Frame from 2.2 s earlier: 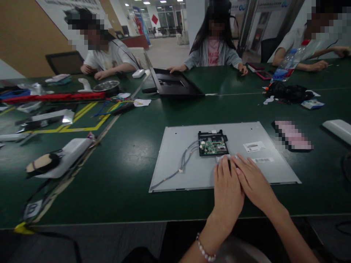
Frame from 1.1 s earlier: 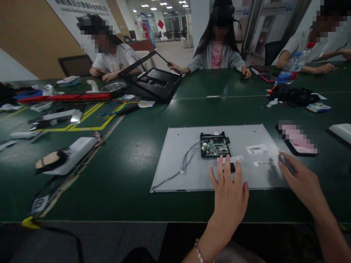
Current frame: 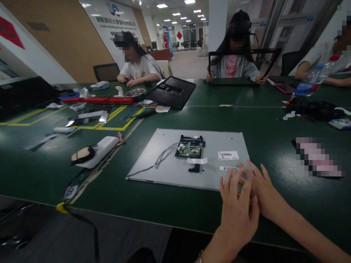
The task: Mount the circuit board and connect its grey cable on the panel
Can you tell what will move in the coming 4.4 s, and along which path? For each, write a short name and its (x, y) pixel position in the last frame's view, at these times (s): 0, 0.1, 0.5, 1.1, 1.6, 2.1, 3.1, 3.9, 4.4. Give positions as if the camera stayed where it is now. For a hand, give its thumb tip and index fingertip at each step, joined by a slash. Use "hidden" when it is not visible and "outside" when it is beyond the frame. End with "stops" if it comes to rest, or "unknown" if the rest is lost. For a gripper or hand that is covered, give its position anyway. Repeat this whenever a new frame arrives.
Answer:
grey metal display panel: (195, 159) (194, 159) (188, 155) (178, 151) (176, 149) (174, 147) stops
short white tape piece: (195, 137) (195, 137) (195, 137) (195, 137) (176, 128) (177, 128) (172, 121) (173, 121) hidden
long white tape strip: (197, 161) (197, 161) (197, 161) (197, 161) (197, 161) (197, 161) (197, 161) (175, 146) (175, 118)
left hand: (248, 199)/(252, 179) (247, 199)/(251, 180) (219, 192)/(222, 176) (181, 146)/(183, 137) (174, 132)/(176, 126) (175, 129)/(175, 125) (171, 122)/(172, 119) (176, 139)/(176, 142) (178, 117)/(176, 116)
right hand: (243, 191)/(231, 173) (240, 190)/(229, 172) (223, 187)/(216, 166) (206, 180)/(203, 159) unknown

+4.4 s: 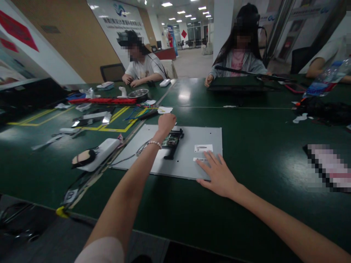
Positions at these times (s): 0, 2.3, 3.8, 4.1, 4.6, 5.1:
grey metal display panel: (174, 151) (192, 158) (234, 167) (233, 167) (235, 168) (244, 172)
green circuit board in black bracket: (172, 139) (172, 139) (172, 139) (172, 139) (222, 161) (230, 172)
left hand: (180, 119)/(178, 118) (143, 136)/(142, 135) (175, 139)/(175, 142) (180, 141)/(177, 142) (186, 143)/(182, 143) (190, 146)/(186, 145)

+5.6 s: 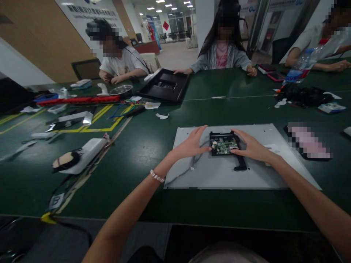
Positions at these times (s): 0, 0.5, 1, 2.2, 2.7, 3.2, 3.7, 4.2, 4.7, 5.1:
short white tape piece: hidden hidden hidden hidden hidden hidden hidden (231, 140) (247, 134) (246, 137)
long white tape strip: (162, 115) (162, 115) (162, 115) (162, 115) (159, 115) (200, 127) (226, 142) (226, 140) (202, 133) (201, 133)
left hand: (209, 149)/(208, 126) (215, 160)/(217, 131) (216, 161)/(217, 132) (171, 117)/(168, 110) (162, 118)/(164, 120) (199, 130)/(200, 124) (223, 147)/(225, 142) (221, 144)/(224, 140) (200, 141)/(204, 141) (209, 145)/(209, 141)
right hand: (233, 151)/(231, 129) (235, 153)/(233, 130) (234, 156)/(232, 130) (234, 157)/(232, 132) (235, 155)/(231, 130) (236, 155)/(233, 129) (229, 150)/(227, 146) (237, 142)/(233, 142) (252, 135)/(246, 134) (253, 137)/(248, 136)

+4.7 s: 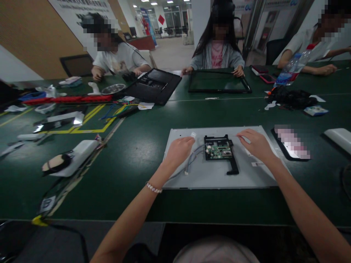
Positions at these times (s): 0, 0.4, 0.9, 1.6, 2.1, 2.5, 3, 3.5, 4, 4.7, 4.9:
short white tape piece: (235, 137) (235, 140) (233, 137) (215, 137) stops
long white tape strip: (194, 137) (192, 137) (191, 142) (191, 142) (191, 142) (193, 140) (238, 155) (238, 159) (238, 159) (239, 158) (227, 163)
left hand: (191, 144)/(195, 144) (200, 148)/(200, 144) (215, 163)/(219, 150) (214, 162)/(219, 152) (201, 148)/(203, 139) (190, 145)/(193, 147) (228, 160)/(233, 160) (229, 169)/(234, 166) (228, 170)/(238, 165) (228, 170)/(238, 163) (214, 155)/(223, 146)
right hand: (240, 138)/(236, 137) (242, 140)/(238, 139) (238, 137)/(233, 137) (221, 138)/(217, 139) (222, 138)/(217, 136) (233, 136)/(229, 134) (242, 150)/(236, 148) (241, 160)/(239, 158) (241, 158)/(240, 156) (244, 150)/(241, 150) (258, 141)/(255, 137)

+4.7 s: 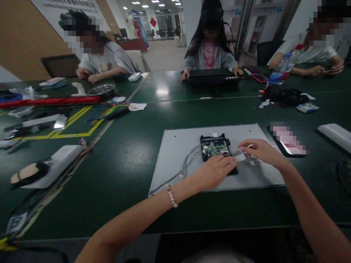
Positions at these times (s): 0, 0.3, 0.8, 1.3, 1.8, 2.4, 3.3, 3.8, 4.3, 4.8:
grey metal display panel: (218, 158) (218, 158) (218, 158) (212, 158) (204, 157) (200, 158) (186, 160) (170, 159) (154, 159) (151, 157)
short white tape piece: (215, 135) (215, 135) (215, 135) (215, 135) (215, 135) (215, 135) (215, 135) (215, 135) (176, 134) (152, 134)
long white tape strip: (239, 157) (227, 164) stops
left hand: (227, 171)/(237, 164) (212, 156)/(220, 146) (164, 137)/(161, 131) (164, 136)/(159, 129) (162, 138)/(153, 127) (168, 143)/(161, 133) (180, 144)/(179, 135) (188, 149)/(188, 139) (177, 143)/(177, 136) (152, 135)/(157, 134)
right hand: (242, 149)/(239, 150) (256, 139)/(253, 135) (251, 143)/(250, 135) (248, 143)/(247, 134) (240, 147)/(238, 141) (234, 154)/(233, 143) (219, 163)/(217, 148) (200, 161)/(200, 147) (181, 161)/(185, 147) (176, 159)/(180, 145)

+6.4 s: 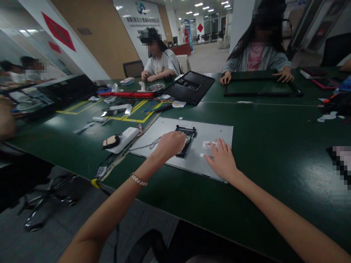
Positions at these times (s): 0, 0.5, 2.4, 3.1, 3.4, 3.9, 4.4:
grey metal display panel: (186, 146) (186, 146) (193, 151) (208, 156) (218, 159) (230, 161) (241, 165)
long white tape strip: (181, 146) (180, 146) (183, 115) stops
left hand: (184, 139)/(184, 142) (184, 136)/(179, 133) (157, 126)/(155, 125) (164, 131)/(164, 129) (173, 135)/(172, 131) (184, 138)/(183, 133) (192, 141)/(191, 133)
right hand: (207, 155)/(211, 143) (207, 155)/(212, 143) (242, 148)/(242, 136) (278, 146)/(273, 138) (280, 150)/(280, 140) (277, 149)/(281, 137) (279, 154)/(286, 141)

